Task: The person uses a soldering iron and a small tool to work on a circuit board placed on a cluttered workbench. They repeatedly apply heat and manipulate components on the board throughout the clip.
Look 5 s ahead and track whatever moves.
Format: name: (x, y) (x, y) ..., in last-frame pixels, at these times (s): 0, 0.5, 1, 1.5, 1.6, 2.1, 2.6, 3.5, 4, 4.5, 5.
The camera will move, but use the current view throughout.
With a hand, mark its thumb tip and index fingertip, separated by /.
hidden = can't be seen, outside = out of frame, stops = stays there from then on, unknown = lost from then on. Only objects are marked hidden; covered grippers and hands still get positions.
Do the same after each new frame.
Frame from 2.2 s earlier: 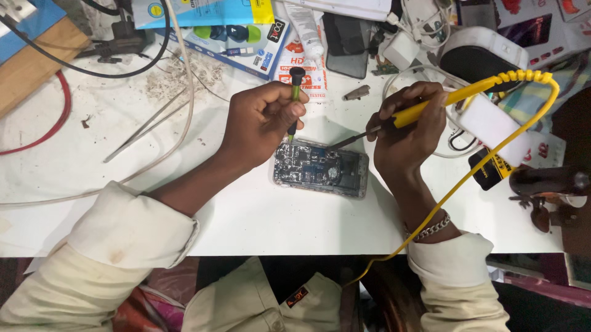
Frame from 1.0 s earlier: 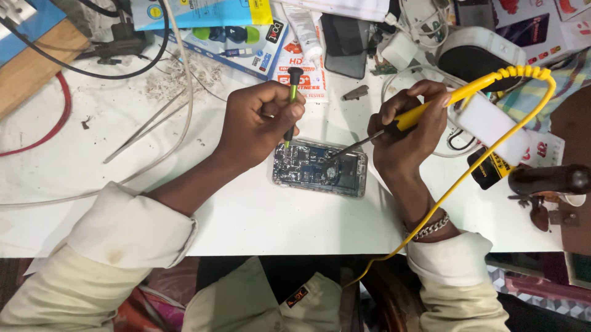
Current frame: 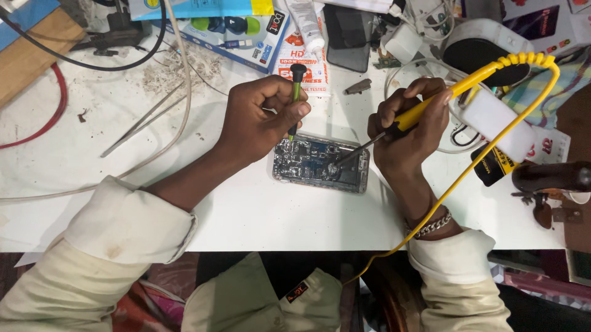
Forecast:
yellow soldering iron: (413, 115) (409, 115) (403, 118) (401, 120) (401, 121) (399, 122) (399, 122) (405, 121) (406, 122) (402, 124) (396, 126)
green and black precision screwdriver: (295, 93) (296, 95) (297, 95) (296, 94) (296, 94) (296, 95) (297, 94) (294, 93) (285, 88) (294, 96) (294, 97)
left hand: (307, 108)/(303, 103) (307, 109)/(301, 108) (306, 107)/(298, 108) (305, 108)/(298, 110) (305, 107)/(298, 109) (305, 107)/(299, 109) (306, 107)/(298, 110) (304, 104)/(297, 103) (296, 95)/(279, 105) (303, 107)/(291, 113) (304, 108)/(287, 113)
right hand: (454, 91)/(413, 99) (448, 91)/(410, 100) (439, 94)/(404, 107) (442, 95)/(399, 114) (439, 95)/(397, 115) (437, 96)/(396, 114) (436, 96)/(395, 115) (428, 95)/(403, 112) (435, 100)/(405, 115) (432, 100)/(402, 111) (421, 107)/(396, 115)

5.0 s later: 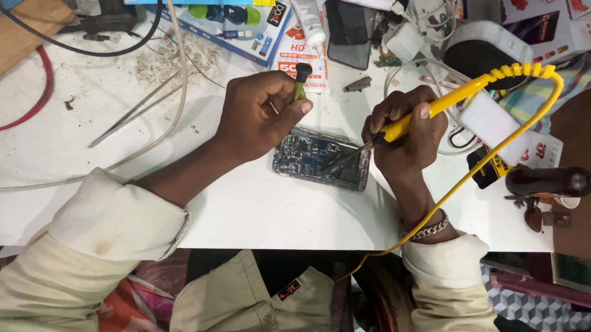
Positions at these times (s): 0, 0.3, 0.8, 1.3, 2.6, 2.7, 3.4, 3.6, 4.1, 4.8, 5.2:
yellow soldering iron: (401, 126) (398, 125) (398, 124) (404, 121) (406, 113) (406, 114) (407, 116) (409, 119) (412, 121) (412, 128) (412, 126)
green and black precision screwdriver: (297, 92) (297, 92) (299, 92) (287, 78) (285, 71) (290, 77) (299, 93) (296, 92) (295, 92) (290, 94) (293, 98)
left hand: (307, 104)/(289, 109) (306, 104)/(292, 109) (308, 105)/(300, 105) (298, 85)/(287, 90) (295, 81)/(290, 86) (303, 92)/(295, 91) (311, 110)/(303, 106) (310, 107)/(297, 106) (308, 106)/(295, 107) (306, 105)/(282, 111) (308, 109)/(289, 113)
right hand: (427, 108)/(400, 115) (424, 102)/(399, 117) (423, 97)/(401, 115) (432, 94)/(406, 111) (437, 84)/(409, 97) (437, 85)/(408, 99) (439, 87)/(411, 101) (443, 89)/(413, 103) (447, 91)/(413, 106) (446, 102)/(410, 113) (445, 100)/(408, 113)

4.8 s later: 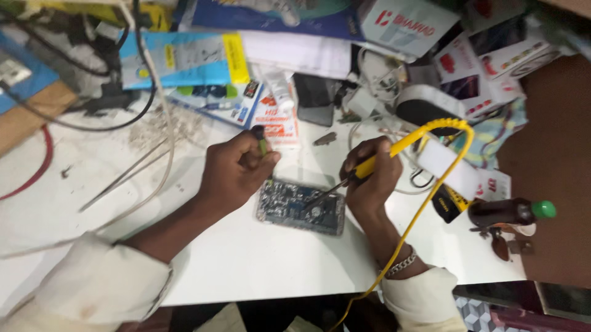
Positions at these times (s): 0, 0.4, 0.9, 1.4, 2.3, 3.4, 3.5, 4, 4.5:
green and black precision screwdriver: (262, 148) (265, 151) (263, 148) (248, 131) (259, 147) (268, 156) (269, 155) (264, 153) (266, 158)
left hand: (277, 156)/(257, 163) (279, 159)/(263, 164) (274, 157)/(271, 141) (249, 138)/(253, 110) (270, 154)/(263, 145) (279, 165)/(269, 153) (280, 165)/(269, 153) (277, 161)/(265, 146) (281, 166)/(261, 163)
right hand: (390, 143)/(366, 154) (388, 142)/(364, 154) (384, 142)/(361, 152) (386, 141)/(364, 152) (403, 141)/(376, 148) (395, 138)/(370, 145) (392, 139)/(369, 145) (378, 154)/(364, 155) (402, 153)/(373, 153)

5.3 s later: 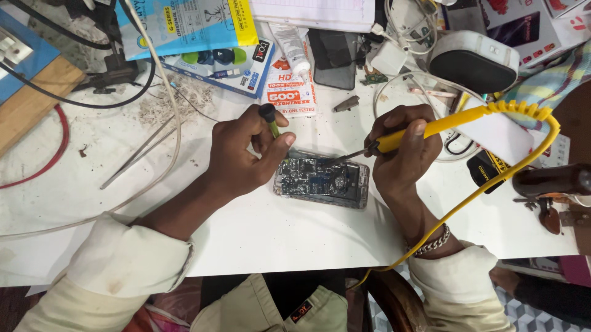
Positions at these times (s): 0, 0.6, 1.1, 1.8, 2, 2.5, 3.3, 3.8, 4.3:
green and black precision screwdriver: (275, 130) (278, 128) (273, 124) (267, 109) (259, 105) (267, 112) (257, 105) (273, 120) (274, 119)
left hand: (291, 136)/(282, 125) (291, 136)/(285, 125) (283, 129)/(276, 128) (280, 114)/(272, 119) (274, 107)/(267, 110) (281, 115)/(266, 118) (273, 105)/(262, 106) (288, 130)/(273, 126) (290, 128)/(273, 125)
right hand: (425, 121)/(398, 121) (423, 121)/(395, 123) (424, 121)/(396, 123) (428, 120)/(397, 124) (426, 121)/(396, 121) (425, 124)/(396, 125) (412, 141)/(391, 128) stops

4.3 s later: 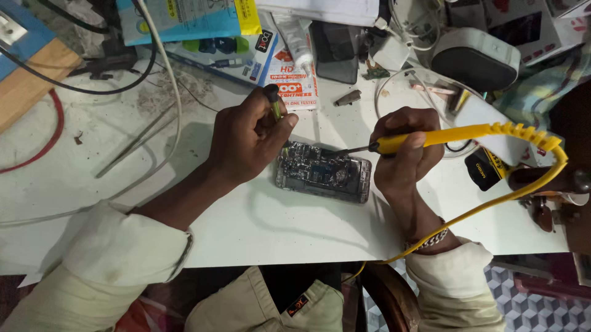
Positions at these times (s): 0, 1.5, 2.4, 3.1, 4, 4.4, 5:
yellow soldering iron: (395, 143) (411, 135) (367, 127) (371, 127) (366, 140) (363, 149) (353, 156)
green and black precision screwdriver: (277, 110) (270, 114) hidden (263, 122) (259, 130) (286, 153) (284, 152)
dark circuit board with silver components: (319, 167) (319, 167) (321, 157) (299, 133) (259, 77) stops
blue circuit board: hidden (327, 132) (327, 132) (334, 133) (330, 166) (322, 167) (317, 164)
left hand: (293, 119)/(275, 116) (285, 112)/(276, 124) (300, 173)/(299, 123) (279, 138)/(273, 128) (288, 130)/(291, 95) (293, 180)/(297, 140) (296, 170)/(290, 143)
right hand: (422, 138)/(399, 122) (453, 129)/(412, 119) (364, 133)/(354, 110) (356, 134)/(358, 118) (358, 144)/(347, 129) (333, 163)/(334, 144) (338, 167)/(339, 150)

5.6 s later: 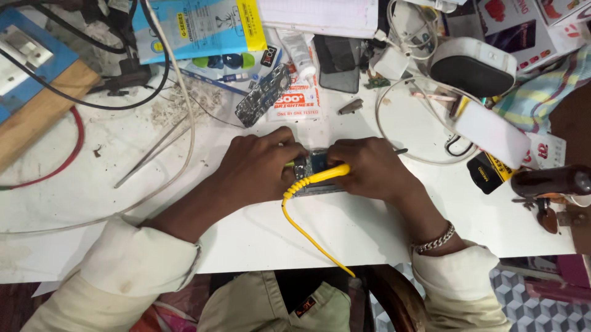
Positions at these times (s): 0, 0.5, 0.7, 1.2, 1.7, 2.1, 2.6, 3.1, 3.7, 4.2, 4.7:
yellow soldering iron: (349, 168) (362, 158) (372, 148) (386, 137) (472, 127) (480, 135) hidden hidden (483, 95) (413, 112) (406, 119)
green and black precision screwdriver: (290, 164) (288, 163) (290, 162) (287, 161) (271, 121) (251, 109) (262, 128) (251, 127) (261, 127) (257, 111) (276, 112)
left hand: (289, 170)/(302, 156) (300, 187)/(303, 157) (301, 184)/(302, 155) (299, 176)/(303, 156) (267, 115)/(303, 106) (257, 101)/(273, 91) (280, 133)/(283, 127) (268, 130)/(266, 123) (272, 129)/(272, 125) (272, 119)/(269, 115) (291, 126)/(288, 118)
right hand: (337, 178)/(335, 165) (352, 163)/(340, 148) (356, 151)/(348, 139) (368, 139)/(362, 128) (540, 136)/(458, 127) (501, 159)/(491, 139) outside/(574, 185) outside (500, 79)/(476, 91) (436, 89)/(419, 105) (439, 95)/(416, 108)

